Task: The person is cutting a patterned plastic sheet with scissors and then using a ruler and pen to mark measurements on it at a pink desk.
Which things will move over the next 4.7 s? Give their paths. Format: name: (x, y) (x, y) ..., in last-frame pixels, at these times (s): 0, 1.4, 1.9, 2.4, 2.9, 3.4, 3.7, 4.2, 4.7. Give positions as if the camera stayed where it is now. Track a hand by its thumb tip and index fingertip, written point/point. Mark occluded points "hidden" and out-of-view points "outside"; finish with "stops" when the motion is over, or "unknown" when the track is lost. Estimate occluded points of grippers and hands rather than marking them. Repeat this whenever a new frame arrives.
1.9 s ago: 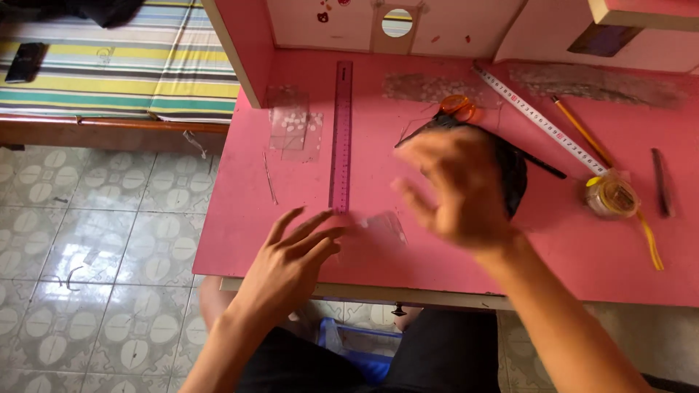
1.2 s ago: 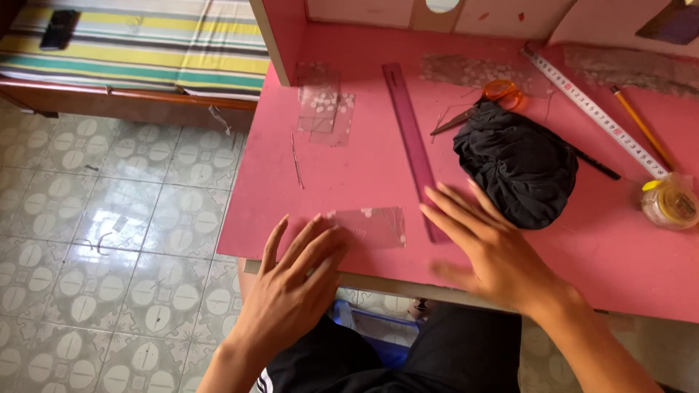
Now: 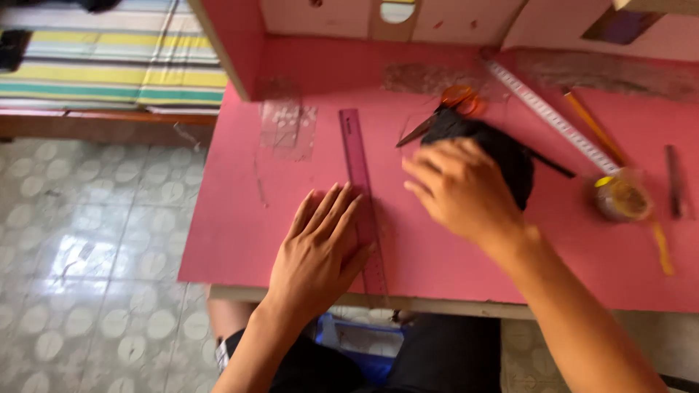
black pencil: (541, 158) (434, 213) (404, 201) (405, 192) stops
black cloth bundle: (485, 159) (523, 170) stops
left hand: (373, 244)/(363, 195) (373, 236)/(367, 188) (358, 228)/(361, 189) stops
right hand: (407, 184)/(405, 166) (387, 220)/(389, 189) (370, 232)/(373, 177) (375, 235)/(368, 171) stops

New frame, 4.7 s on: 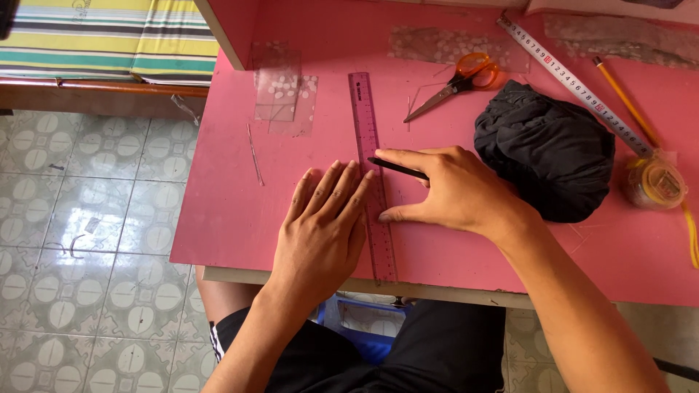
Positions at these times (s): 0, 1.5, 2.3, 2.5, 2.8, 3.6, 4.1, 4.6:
black pencil: (416, 174) (458, 178) (452, 195) (459, 217) (461, 218) (456, 180) (438, 237) (416, 256)
small clear patterned plastic piece: hidden (349, 199) (344, 202) (346, 204) (346, 204) (346, 206) (342, 207) (335, 207)
left hand: (360, 211)/(373, 173) (369, 217)/(372, 173) (371, 220)/(370, 176) (376, 216)/(372, 175) (376, 217)/(371, 174) (375, 227)/(372, 177) (377, 227)/(370, 176) (329, 243)/(335, 214)
right hand: (382, 221)/(376, 150) (401, 176)/(398, 178) (397, 193)/(396, 194) (402, 217)/(402, 217) (403, 221)/(401, 222) (398, 185)/(395, 187) (393, 204)/(397, 188) (384, 233)/(398, 218)

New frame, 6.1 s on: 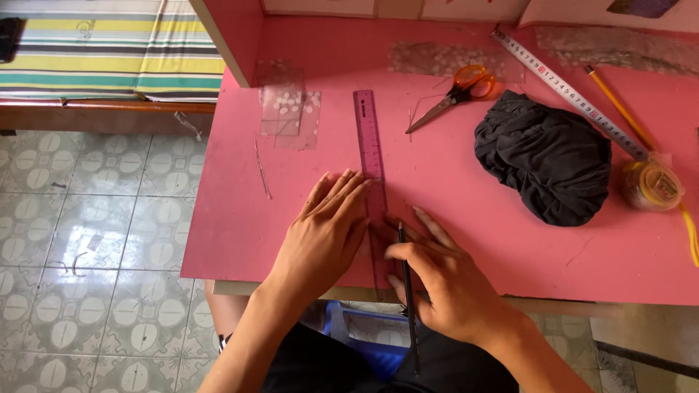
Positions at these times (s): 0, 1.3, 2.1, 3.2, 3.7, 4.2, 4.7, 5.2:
black pencil: (410, 297) (443, 268) (447, 167) (444, 165) (446, 183) (479, 243) (461, 219) (439, 274)
left hand: (362, 218)/(371, 183) (378, 227)/(373, 183) (371, 229)/(371, 185) (372, 230)/(372, 184) (379, 228)/(375, 184) (378, 232)/(370, 186) (363, 219)/(373, 183) (364, 218)/(370, 183)
right hand: (391, 275)/(388, 258) (413, 255)/(427, 232) (395, 172)/(392, 181) (394, 170)/(393, 181) (393, 191)/(394, 201) (416, 251)/(410, 255) (422, 189)/(416, 180) (391, 280)/(402, 233)

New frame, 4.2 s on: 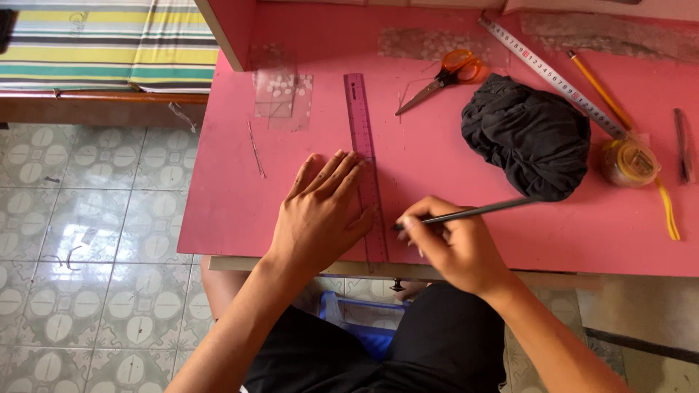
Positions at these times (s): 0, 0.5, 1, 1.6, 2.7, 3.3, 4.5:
pink transparent ruler: (367, 175) (369, 170) (367, 167) (368, 164) (383, 152) stops
black pencil: (466, 213) (450, 191) (429, 243) (418, 256) (420, 250) stops
left hand: (371, 206)/(363, 162) (357, 194)/(366, 159) (358, 193)/(363, 159) (363, 198)/(360, 151) (372, 214)/(373, 171) (382, 190)/(376, 147) (378, 187)/(383, 160)
right hand: (407, 222)/(402, 227) (413, 163)/(407, 155) (383, 251)/(393, 205) (372, 267)/(377, 218) (390, 241)/(398, 212) (391, 242)/(405, 210) (385, 239)/(400, 205)

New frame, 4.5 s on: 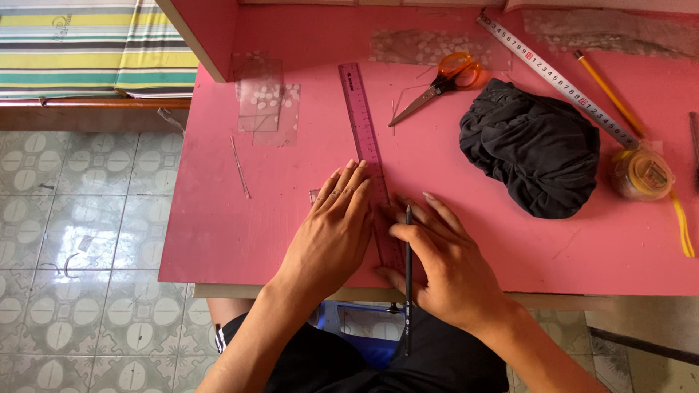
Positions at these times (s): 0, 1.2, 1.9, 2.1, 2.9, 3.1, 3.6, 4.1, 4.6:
black pencil: (408, 279) (411, 293) (404, 295) stops
left hand: (368, 210)/(373, 180) (358, 225)/(364, 203) (359, 225)/(367, 199) (360, 224)/(367, 200) (359, 224)/(369, 196) stops
right hand: (377, 268)/(392, 231) (377, 294)/(392, 256) (371, 289)/(390, 256) (371, 288)/(389, 256) (372, 288)/(390, 254) stops

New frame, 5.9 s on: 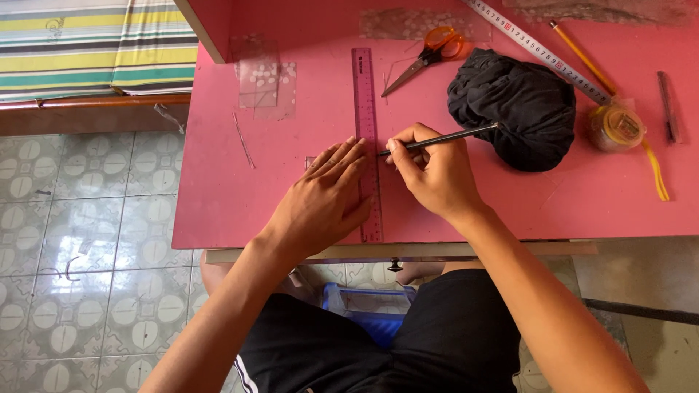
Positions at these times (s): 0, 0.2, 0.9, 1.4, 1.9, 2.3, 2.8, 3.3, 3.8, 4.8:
black pencil: (439, 140) (438, 142) (444, 174) (446, 168) (452, 141) (401, 229) (403, 239) (391, 248) (389, 247) (415, 233)
small clear patterned plastic piece: (341, 176) (341, 176) (341, 174) (340, 174) (341, 174) (338, 177) (342, 186) (355, 180) (357, 179) (360, 178)
left hand: (375, 198)/(371, 157) (376, 199)/(370, 157) (376, 198)/(370, 155) (376, 197)/(369, 154) (377, 199)/(369, 156) (328, 201)/(340, 175) (335, 223)/(345, 185) (348, 210)/(357, 188) (351, 186)/(355, 140) (362, 178)/(367, 142)
right hand: (391, 142)/(388, 150) (389, 145)/(389, 153) (392, 181)/(390, 190) (394, 176)/(389, 181) (416, 125)/(401, 127) (370, 228)/(381, 205) (373, 255)/(376, 215) (403, 232)/(368, 214) (399, 235)/(374, 214) (387, 228)/(403, 213)

